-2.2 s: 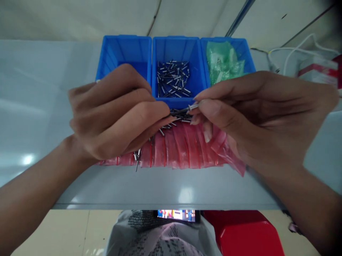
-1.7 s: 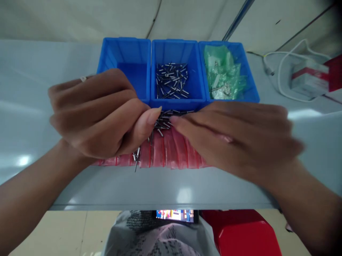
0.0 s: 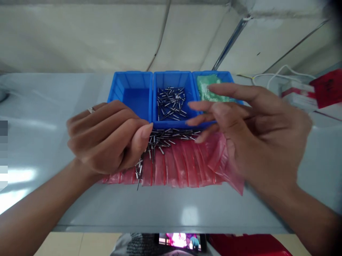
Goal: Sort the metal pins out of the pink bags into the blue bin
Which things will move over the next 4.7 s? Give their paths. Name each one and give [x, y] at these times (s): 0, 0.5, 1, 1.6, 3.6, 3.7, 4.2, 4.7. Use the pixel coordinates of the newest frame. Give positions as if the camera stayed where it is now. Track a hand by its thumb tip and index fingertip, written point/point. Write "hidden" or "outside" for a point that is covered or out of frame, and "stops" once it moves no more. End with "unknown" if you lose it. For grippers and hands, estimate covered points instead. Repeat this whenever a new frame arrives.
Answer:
right hand: [208, 114]/[202, 98] [190, 136]/[177, 133] [183, 135]/[181, 141] [184, 134]/[192, 125] [187, 136]/[184, 142] [182, 137]/[188, 133] [178, 141]/[185, 135] [182, 140]/[174, 146]

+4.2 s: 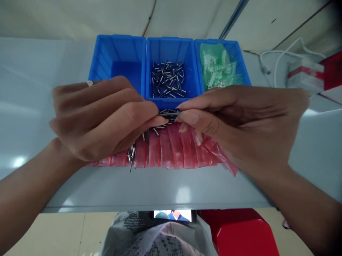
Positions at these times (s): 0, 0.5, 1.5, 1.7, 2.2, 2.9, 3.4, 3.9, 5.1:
metal pin: hidden hidden hidden hidden hidden hidden hidden [174, 111] [175, 77]
left hand: [152, 122]/[145, 113] [130, 118]/[129, 115] [139, 129]/[141, 103] [142, 136]/[144, 108] [138, 100]/[137, 99] [147, 108]/[160, 98] [155, 115]/[164, 96] [156, 125]/[163, 108] unknown
right hand: [174, 117]/[183, 108] [179, 119]/[169, 127] [181, 111]/[185, 105] [188, 106]/[192, 97] [211, 93]/[200, 81] [185, 121]/[170, 121] [187, 111]/[172, 106] [177, 114]/[183, 106] [202, 86]/[203, 65]

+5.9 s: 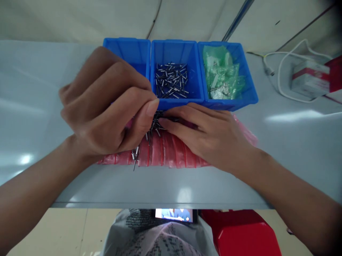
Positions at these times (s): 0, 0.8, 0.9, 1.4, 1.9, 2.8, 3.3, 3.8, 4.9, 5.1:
metal pin: hidden hidden hidden hidden hidden [174, 114] [180, 105] hidden hidden hidden
left hand: [145, 109]/[151, 103] [160, 119]/[165, 104] [158, 120]/[162, 102] [161, 122]/[154, 111] [136, 101]/[117, 125] [165, 115]/[160, 102] [153, 113]/[157, 105] unknown
right hand: [175, 126]/[163, 122] [191, 105]/[192, 96] [193, 103]/[193, 93] [190, 107]/[192, 95] [187, 121]/[173, 123] [189, 114]/[178, 114] [190, 106]/[197, 92] [177, 125]/[161, 123] [173, 120]/[162, 123] [189, 105]/[183, 110]

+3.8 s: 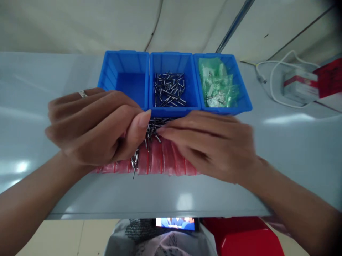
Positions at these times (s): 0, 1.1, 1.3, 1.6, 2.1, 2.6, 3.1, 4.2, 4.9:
right hand: [174, 132]/[159, 131] [171, 128]/[160, 131] [185, 115]/[180, 120] [182, 118]/[190, 107] [199, 103]/[188, 84] [174, 133]/[163, 134] [186, 116]/[184, 112] [174, 133]/[158, 131] [178, 125]/[169, 126]

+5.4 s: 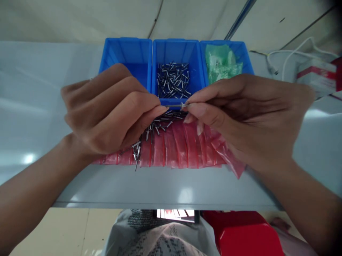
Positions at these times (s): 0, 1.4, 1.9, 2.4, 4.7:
right hand: [188, 105]/[191, 103] [126, 150]/[132, 156] [160, 107]/[157, 127] [177, 118]/[180, 113] [173, 131]/[162, 130]

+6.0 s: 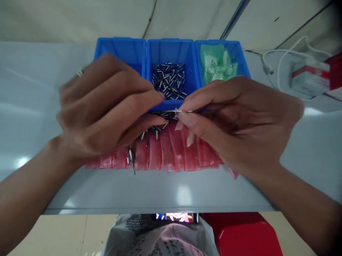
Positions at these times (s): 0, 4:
left hand: [153, 123]/[160, 96] [123, 123]/[121, 127]
right hand: [184, 111]/[185, 118] [182, 119]/[172, 120]

